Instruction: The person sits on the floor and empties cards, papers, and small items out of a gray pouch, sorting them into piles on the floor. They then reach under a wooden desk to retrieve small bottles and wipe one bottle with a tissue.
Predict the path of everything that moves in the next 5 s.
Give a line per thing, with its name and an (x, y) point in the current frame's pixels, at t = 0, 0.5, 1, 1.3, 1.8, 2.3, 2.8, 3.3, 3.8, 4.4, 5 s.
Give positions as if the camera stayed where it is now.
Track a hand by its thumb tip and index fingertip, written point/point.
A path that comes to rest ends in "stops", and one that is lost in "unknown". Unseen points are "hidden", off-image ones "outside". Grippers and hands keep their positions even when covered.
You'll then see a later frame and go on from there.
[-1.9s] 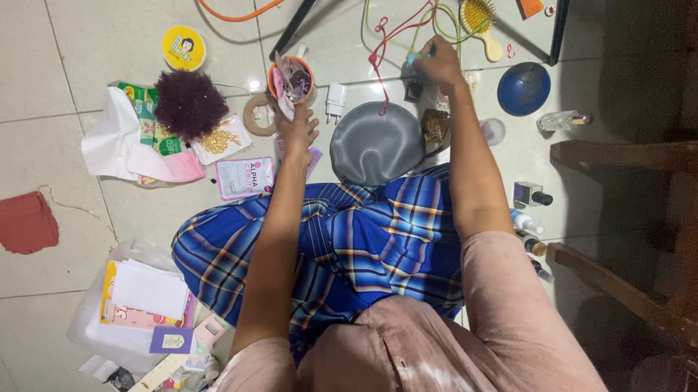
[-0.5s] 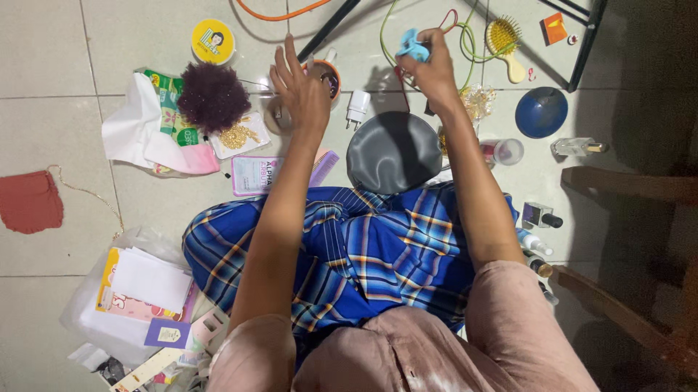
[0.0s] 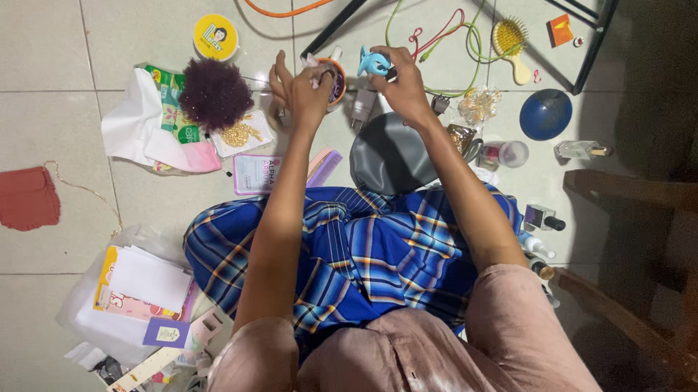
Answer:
light blue claw hair clip: (373, 63) (328, 70) (330, 66) (323, 61) (320, 74) (314, 81) stops
small black hair clip: (440, 105) (440, 105) (440, 105) (440, 105) (440, 105) (424, 90) (408, 76) (341, 82) hidden hidden (415, 109)
left hand: (332, 79)/(326, 73) (329, 104)/(323, 93) (329, 108)/(320, 96) (328, 107)/(318, 97) (328, 105)/(320, 97) (328, 100)/(317, 94) (326, 118)/(307, 104) (313, 94)/(311, 82) (315, 109)/(295, 96) (336, 102)/(287, 63) (325, 129)/(298, 96)
right hand: (370, 77)/(372, 48) (323, 61)/(329, 46) (336, 85)/(329, 46) (330, 78)/(330, 53) (333, 80)/(329, 68) (434, 81)/(432, 79) (399, 92)/(402, 61) (339, 92)/(347, 73) (405, 95)/(415, 84) (382, 116)/(393, 104) (532, 166)/(542, 157)

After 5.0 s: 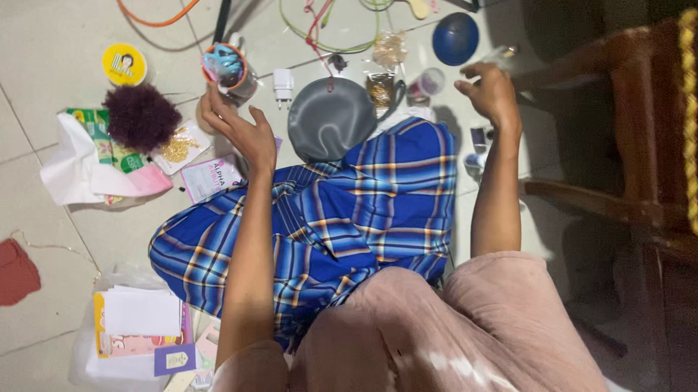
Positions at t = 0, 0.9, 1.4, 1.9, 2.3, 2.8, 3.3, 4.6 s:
left hand: (253, 111)/(211, 84) (342, 96)/(344, 75) (341, 102)/(345, 82) (326, 102)/(328, 83) (335, 92)/(341, 73) (514, 203)/(531, 193) (469, 170)/(477, 156) (500, 251)/(507, 224)
right hand: (458, 84)/(464, 73) outside outside outside outside outside (692, 374)/outside outside

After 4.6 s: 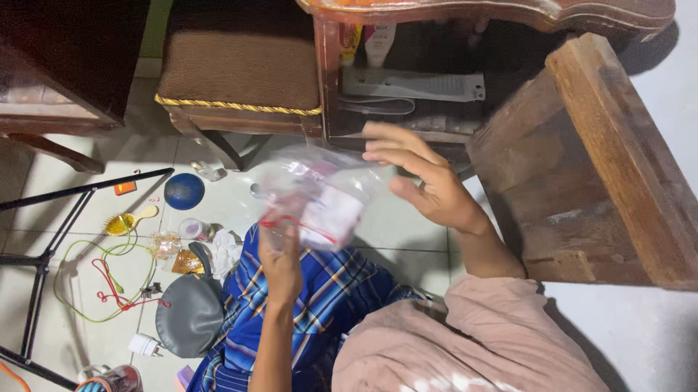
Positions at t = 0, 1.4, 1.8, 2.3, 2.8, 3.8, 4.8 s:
small white bottle: (276, 198) (276, 198) (276, 198) hidden hidden (443, 56) hidden
dark spray bottle with orange label: (318, 192) (318, 192) (318, 192) (339, 213) (346, 213) stops
left hand: (295, 226)/(285, 209) (181, 252)/(207, 221) (188, 249)/(208, 234) (280, 194)/(281, 194) (271, 198)/(272, 196) (314, 198)/(312, 177) (292, 197)/(295, 189)

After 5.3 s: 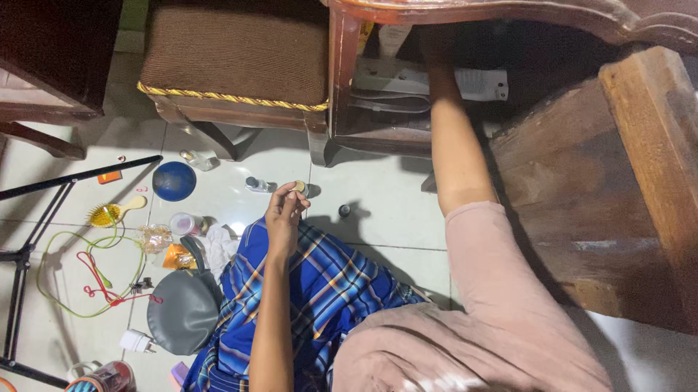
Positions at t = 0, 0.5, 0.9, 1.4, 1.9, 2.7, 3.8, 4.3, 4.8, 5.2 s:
dark spray bottle with orange label: (346, 210) (346, 210) (346, 210) (324, 192) (309, 189) (177, 259) (181, 255) (180, 243) (180, 230) (179, 220)
crumpled white tissue: (220, 246) (220, 246) (220, 246) (220, 246) (220, 246) hidden (154, 215) (108, 275) (140, 230) (239, 234)
left hand: (293, 194)/(296, 185) (303, 194)/(304, 185) (320, 198)/(318, 189) (309, 190)/(316, 178) (324, 191)/(317, 181) (202, 249)/(182, 253) (200, 250)/(157, 242) (160, 289)/(91, 300) (146, 275)/(140, 261) (189, 228)/(184, 218)
right hand: (423, 11)/(423, 9) (467, 70)/(461, 67) (352, 212)/(353, 193) (319, 209)/(325, 198) (313, 207)/(318, 192) (208, 239)/(202, 233) (154, 217)/(165, 220) (105, 287)/(126, 280) (140, 243)/(145, 239) (232, 250)/(212, 220)

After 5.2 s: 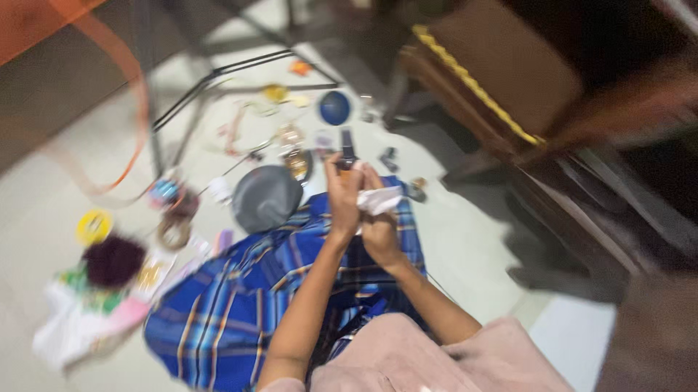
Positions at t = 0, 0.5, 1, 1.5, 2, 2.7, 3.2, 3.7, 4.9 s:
dark spray bottle with orange label: (347, 156) (444, 220) (540, 231) hidden hidden hidden hidden hidden hidden
clear bottle with gold cap: (417, 187) (417, 187) (417, 187) (417, 187) (417, 187) (417, 187) (417, 187) (417, 187) (412, 205)
crumpled white tissue: (378, 200) (469, 233) (548, 250) hidden hidden hidden hidden (596, 228) (423, 218)
left hand: (350, 167)/(344, 157) (429, 203)/(438, 210) (442, 212)/(446, 195) (431, 218)/(439, 211) (431, 221)/(438, 215) (429, 226)/(436, 219) (429, 224)/(436, 218) (431, 221)/(439, 215) (420, 219)/(425, 182)
right hand: (358, 206)/(367, 175) (456, 237)/(473, 213) (527, 235)/(545, 229) outside (686, 167)/outside (690, 212)/outside (659, 159)/(686, 155) (572, 223)/(591, 225) (424, 216)/(437, 203)

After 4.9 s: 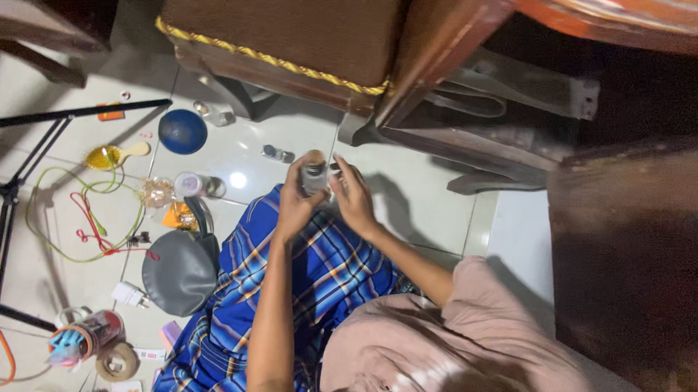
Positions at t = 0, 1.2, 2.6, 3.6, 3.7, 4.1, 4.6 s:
clear bottle with gold cap: (314, 174) (300, 168) (304, 170) (307, 172) (308, 171) (319, 178) (369, 174)
crumpled white tissue: (334, 180) (294, 193) hidden hidden hidden (336, 203) hidden
left hand: (324, 191)/(305, 151) (319, 187)/(311, 166) (324, 183)/(307, 162) (326, 184)/(308, 163) (328, 182)/(309, 164) (329, 198)/(315, 165) (346, 208)/(309, 151)
right hand: (328, 183)/(334, 161) (327, 193)/(317, 179) outside outside outside (310, 200)/(319, 168) (357, 199)/(370, 167)

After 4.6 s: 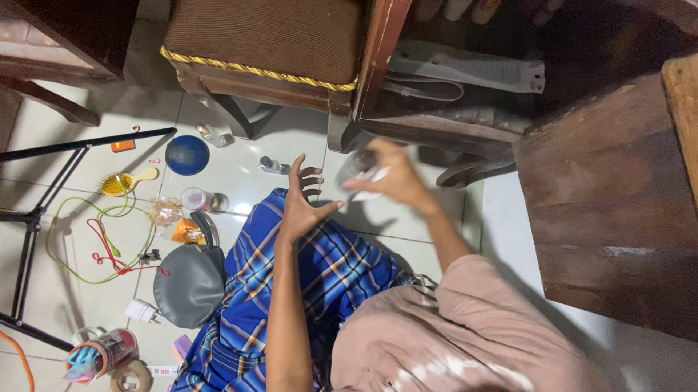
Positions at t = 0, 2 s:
left hand: (341, 204)/(302, 155) (323, 182)/(317, 168)

